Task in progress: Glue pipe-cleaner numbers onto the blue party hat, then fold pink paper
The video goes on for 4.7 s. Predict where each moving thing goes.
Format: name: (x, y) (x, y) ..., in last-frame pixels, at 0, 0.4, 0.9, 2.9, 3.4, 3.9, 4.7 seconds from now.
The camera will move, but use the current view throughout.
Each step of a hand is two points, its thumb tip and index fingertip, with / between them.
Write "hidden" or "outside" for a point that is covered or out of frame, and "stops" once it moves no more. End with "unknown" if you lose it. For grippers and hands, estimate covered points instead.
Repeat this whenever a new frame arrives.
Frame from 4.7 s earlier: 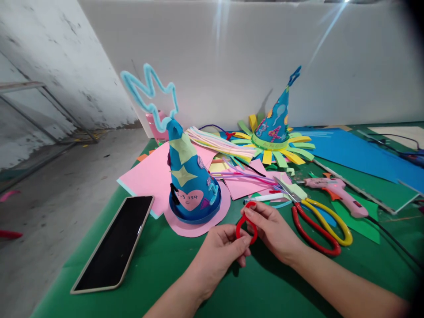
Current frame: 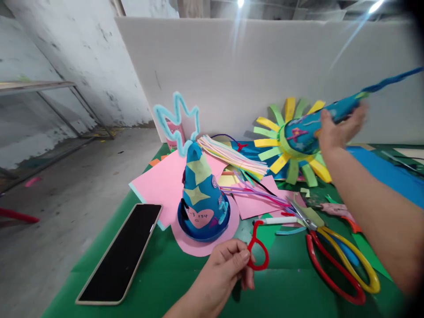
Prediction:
red pipe-cleaner number six: (257, 248) (258, 250) (258, 249) (254, 240) (254, 243) (255, 244) (250, 278)
blue party hat with yellow-green fringe: (307, 133) (292, 142) (293, 142) (295, 146) stops
left hand: (250, 249)/(252, 261) (252, 252)/(253, 265) (252, 250)/(252, 264) (248, 244)/(247, 254) (247, 247)/(247, 257) (246, 247)/(248, 257) (254, 256)/(254, 266)
right hand: (315, 117)/(351, 102) (307, 121)/(309, 118) (299, 117)/(300, 113) unknown

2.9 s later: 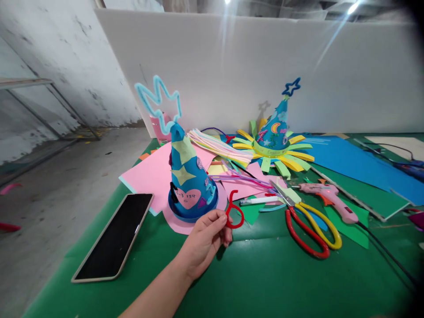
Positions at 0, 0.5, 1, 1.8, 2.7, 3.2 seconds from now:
red pipe-cleaner number six: (234, 212) (234, 214) (235, 215) (230, 241) (234, 253) (230, 248)
left hand: (228, 215)/(228, 224) (228, 217)/(228, 226) (228, 218)/(229, 226) (234, 224)/(234, 233) (239, 229)/(241, 241) (234, 225)/(236, 230)

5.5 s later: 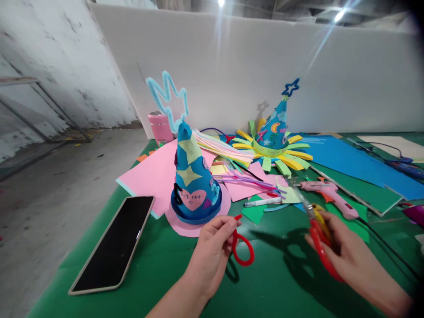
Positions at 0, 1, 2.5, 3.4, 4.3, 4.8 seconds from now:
red pipe-cleaner number six: (242, 245) (254, 265) (252, 273) (250, 252) (249, 243) (249, 244)
scissors with red and yellow handles: (318, 228) (277, 254) (279, 259) (294, 227) (298, 223) (298, 223)
left hand: (236, 220)/(237, 227) (246, 235)/(244, 240) (248, 242)/(244, 245) (244, 225)/(242, 237) (247, 227)/(243, 239) (251, 230)/(247, 243)
right hand: (303, 241)/(302, 219) (281, 285)/(267, 248) (280, 283)/(268, 258) (296, 232)/(291, 215) (253, 215)/(245, 210) (246, 220)/(248, 227)

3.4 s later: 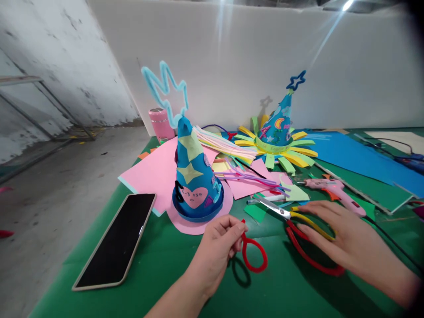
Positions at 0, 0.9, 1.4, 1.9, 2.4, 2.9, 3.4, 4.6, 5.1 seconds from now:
red pipe-cleaner number six: (253, 251) (251, 241) (252, 243) (247, 237) (251, 238) (243, 231) (241, 232) (243, 221) (247, 226)
left hand: (246, 223)/(244, 235) (249, 226)/(246, 237) (254, 229)/(250, 242) (246, 224)/(242, 237) (253, 225)/(249, 238) (243, 220)/(237, 228) (241, 218)/(235, 227) (238, 217)/(237, 228) (243, 221)/(241, 235)
right hand: (300, 230)/(294, 213) (256, 213)/(247, 208) (249, 218)/(250, 226) (255, 205)/(247, 214) (251, 207)/(250, 220) (246, 225)/(253, 237) (246, 231)/(246, 240) (249, 218)/(247, 230) (247, 220)/(250, 230)

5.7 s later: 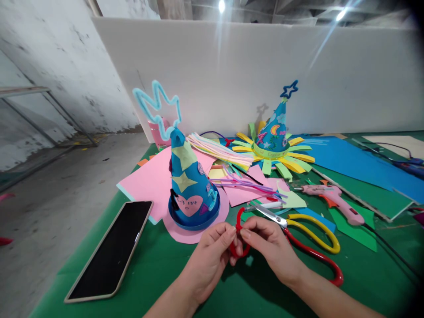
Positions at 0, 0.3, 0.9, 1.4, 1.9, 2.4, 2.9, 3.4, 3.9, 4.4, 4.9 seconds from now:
red pipe-cleaner number six: (239, 238) (241, 240) (244, 240) (249, 244) (250, 246) (243, 233) (237, 242) (241, 252) (237, 234) (240, 228) (236, 227)
left hand: (237, 228)/(237, 247) (236, 228)/(236, 251) (239, 234)/(242, 249) (242, 236)/(244, 255) (244, 239)/(248, 259) (235, 230)/(239, 245) (237, 231)/(234, 242) (241, 235)/(238, 248) (235, 227)/(234, 237) (239, 229)/(232, 246) (234, 225)/(231, 241)
right hand: (242, 231)/(244, 243) (243, 229)/(236, 233) (246, 226)/(242, 232) (251, 230)/(241, 235) (252, 230)/(245, 239) (248, 223)/(241, 223) (242, 234)/(242, 240) (243, 223)/(244, 234) (238, 233)/(243, 246) (242, 224)/(244, 236) (242, 232)/(236, 216)

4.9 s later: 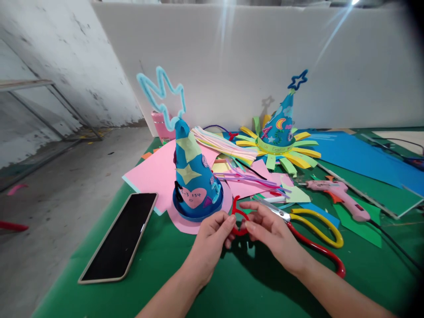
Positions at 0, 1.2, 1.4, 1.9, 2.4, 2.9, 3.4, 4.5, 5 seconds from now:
red pipe-cleaner number six: (239, 219) (237, 234) (240, 241) (234, 233) (241, 220) (240, 222) (238, 226) (231, 225) (237, 221)
left hand: (237, 217)/(234, 232) (241, 221)/(236, 233) (244, 225)/(239, 236) (238, 221)/(235, 232) (233, 217)/(238, 227) (236, 222)/(236, 226) (230, 229)/(235, 239) (237, 221)/(235, 236) (245, 220)/(244, 234)
right hand: (245, 224)/(240, 208) (253, 219)/(248, 206) (247, 221)/(245, 225) (243, 228)/(245, 238) (247, 215)/(252, 228) (246, 219)/(252, 232) (241, 231)/(247, 243) (344, 208)/(353, 203) (340, 204)/(346, 201)

